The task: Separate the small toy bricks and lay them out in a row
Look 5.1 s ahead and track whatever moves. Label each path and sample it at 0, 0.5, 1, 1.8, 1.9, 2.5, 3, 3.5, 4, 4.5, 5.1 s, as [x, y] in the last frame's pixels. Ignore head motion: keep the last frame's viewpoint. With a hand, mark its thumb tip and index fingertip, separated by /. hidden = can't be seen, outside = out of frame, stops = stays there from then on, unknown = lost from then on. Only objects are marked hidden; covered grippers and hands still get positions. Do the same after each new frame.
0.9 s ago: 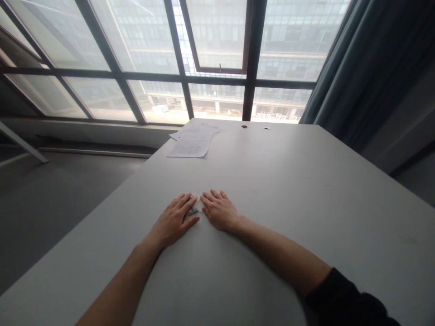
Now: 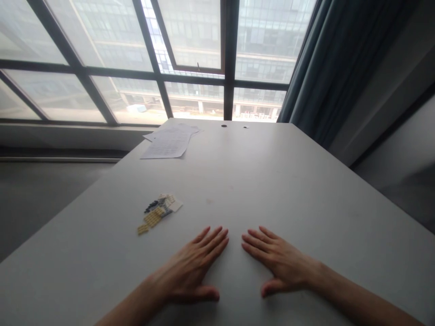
pile of small toy bricks: [160, 212] [167, 208] [225, 204] [222, 200] [221, 199] [222, 198] [221, 197] [221, 197] [220, 196] [223, 193] [225, 191]
left hand: [219, 304]/[231, 239] [179, 218]/[175, 199] [228, 213]/[231, 194] [211, 210]/[213, 206] [210, 210]/[214, 205] [213, 210]/[214, 203] [212, 209]/[213, 205] [213, 210]/[212, 206] [211, 213]/[215, 208] stops
right hand: [264, 298]/[242, 246] [258, 258]/[253, 251] [225, 226]/[230, 193] [223, 208]/[226, 188] [224, 206]/[226, 187] [221, 212]/[222, 189] [224, 204]/[225, 188] [224, 206]/[225, 189] [228, 205]/[223, 197] [235, 207]/[230, 204] [238, 205]/[234, 199]

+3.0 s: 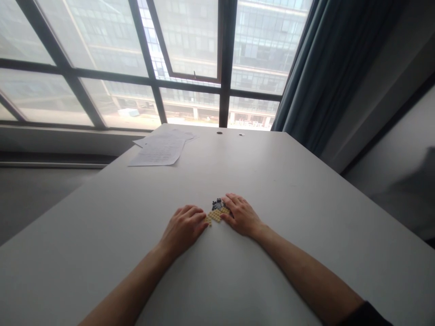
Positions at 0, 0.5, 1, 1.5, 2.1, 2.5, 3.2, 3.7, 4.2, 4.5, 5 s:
small tan square brick piece: hidden hidden hidden hidden hidden hidden [195, 205] [200, 224] [199, 229] [199, 229] [189, 212]
left hand: [208, 223]/[208, 219] [208, 224]/[207, 220] [206, 227]/[211, 222] [207, 230]/[214, 218] [206, 229]/[211, 220] [205, 225]/[211, 218] [191, 204]/[203, 206] [202, 227]/[204, 221] [200, 233]/[203, 225] [201, 233]/[203, 228] [188, 215]/[195, 214]
right hand: [221, 217]/[221, 199] [221, 219]/[222, 200] [225, 217]/[220, 209] [233, 220]/[227, 217] [236, 217]/[231, 211] [214, 225]/[213, 219] [220, 226]/[216, 219] [219, 227]/[216, 219] [216, 227]/[213, 219] [215, 226]/[212, 222] [223, 206]/[216, 209]

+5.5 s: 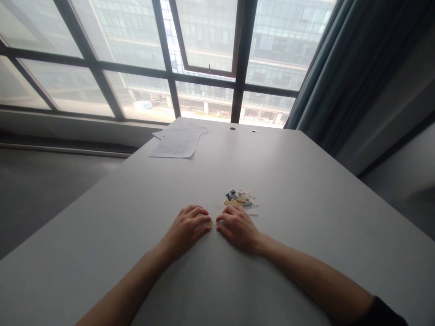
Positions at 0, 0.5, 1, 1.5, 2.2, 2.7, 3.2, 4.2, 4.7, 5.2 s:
small tan square brick piece: [210, 224] [211, 224] [211, 225] [212, 225] [210, 223] hidden hidden [224, 208] stops
left hand: [210, 227]/[212, 222] [210, 228]/[212, 221] [210, 228]/[212, 223] [210, 228]/[212, 223] [210, 226]/[212, 222] [223, 212]/[222, 209] [236, 206]/[232, 194] [204, 232]/[209, 228] [206, 236]/[209, 222] [206, 235]/[209, 220]
right hand: [218, 228]/[216, 222] [216, 229]/[214, 220] [216, 229]/[215, 222] [215, 229]/[214, 223] [234, 210]/[232, 206] [243, 211]/[242, 208] [246, 210]/[244, 205] [242, 210]/[238, 208] [243, 212]/[235, 205] [243, 211]/[229, 205]

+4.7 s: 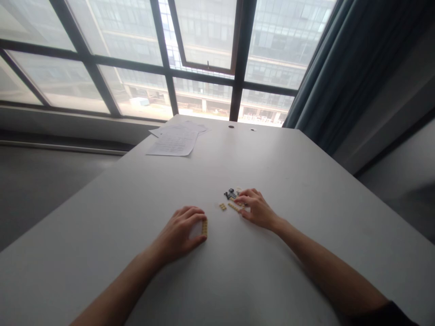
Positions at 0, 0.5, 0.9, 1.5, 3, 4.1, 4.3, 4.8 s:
long tan brick: [235, 206] [235, 207] [235, 209] [234, 203] [211, 228] stops
long tan brick: hidden hidden hidden hidden hidden [235, 201] [233, 204] [230, 209]
right hand: [241, 211]/[233, 203] [242, 209]/[227, 204] [240, 215]/[227, 205] [237, 204]/[229, 202] [210, 240]/[211, 219] [240, 204]/[237, 203] [238, 210]/[235, 209] [233, 215]/[226, 202]

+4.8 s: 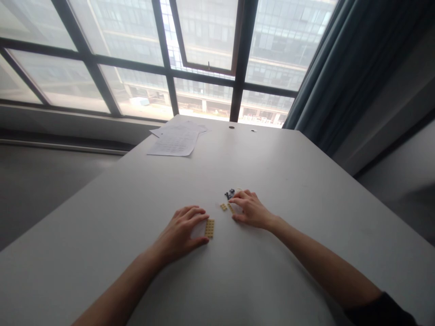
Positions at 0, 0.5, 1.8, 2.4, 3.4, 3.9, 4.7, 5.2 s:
long tan brick: [231, 209] [232, 209] [216, 227] stops
right hand: [234, 216]/[227, 202] [232, 218]/[228, 205] [214, 241]/[215, 217] [215, 239]/[216, 220] [236, 212]/[232, 201] [250, 200]/[245, 196] [242, 202]/[240, 200] [234, 209]/[233, 199]

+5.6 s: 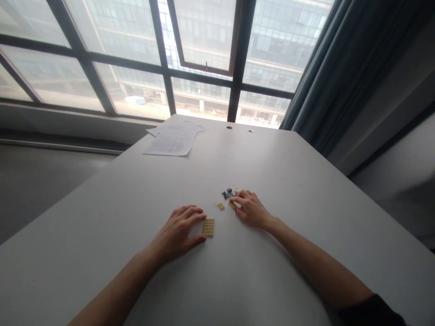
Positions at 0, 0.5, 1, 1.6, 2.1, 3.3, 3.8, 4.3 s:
small tan square brick piece: [221, 206] [221, 206] [221, 206] [227, 208] [233, 209] hidden [231, 210] [231, 210]
right hand: [237, 208]/[229, 200] [237, 203]/[237, 193] [224, 207]/[221, 204] [246, 199]/[244, 197] [233, 214]/[232, 208] [210, 240]/[211, 221] [239, 201]/[237, 194] [236, 204]/[236, 197]

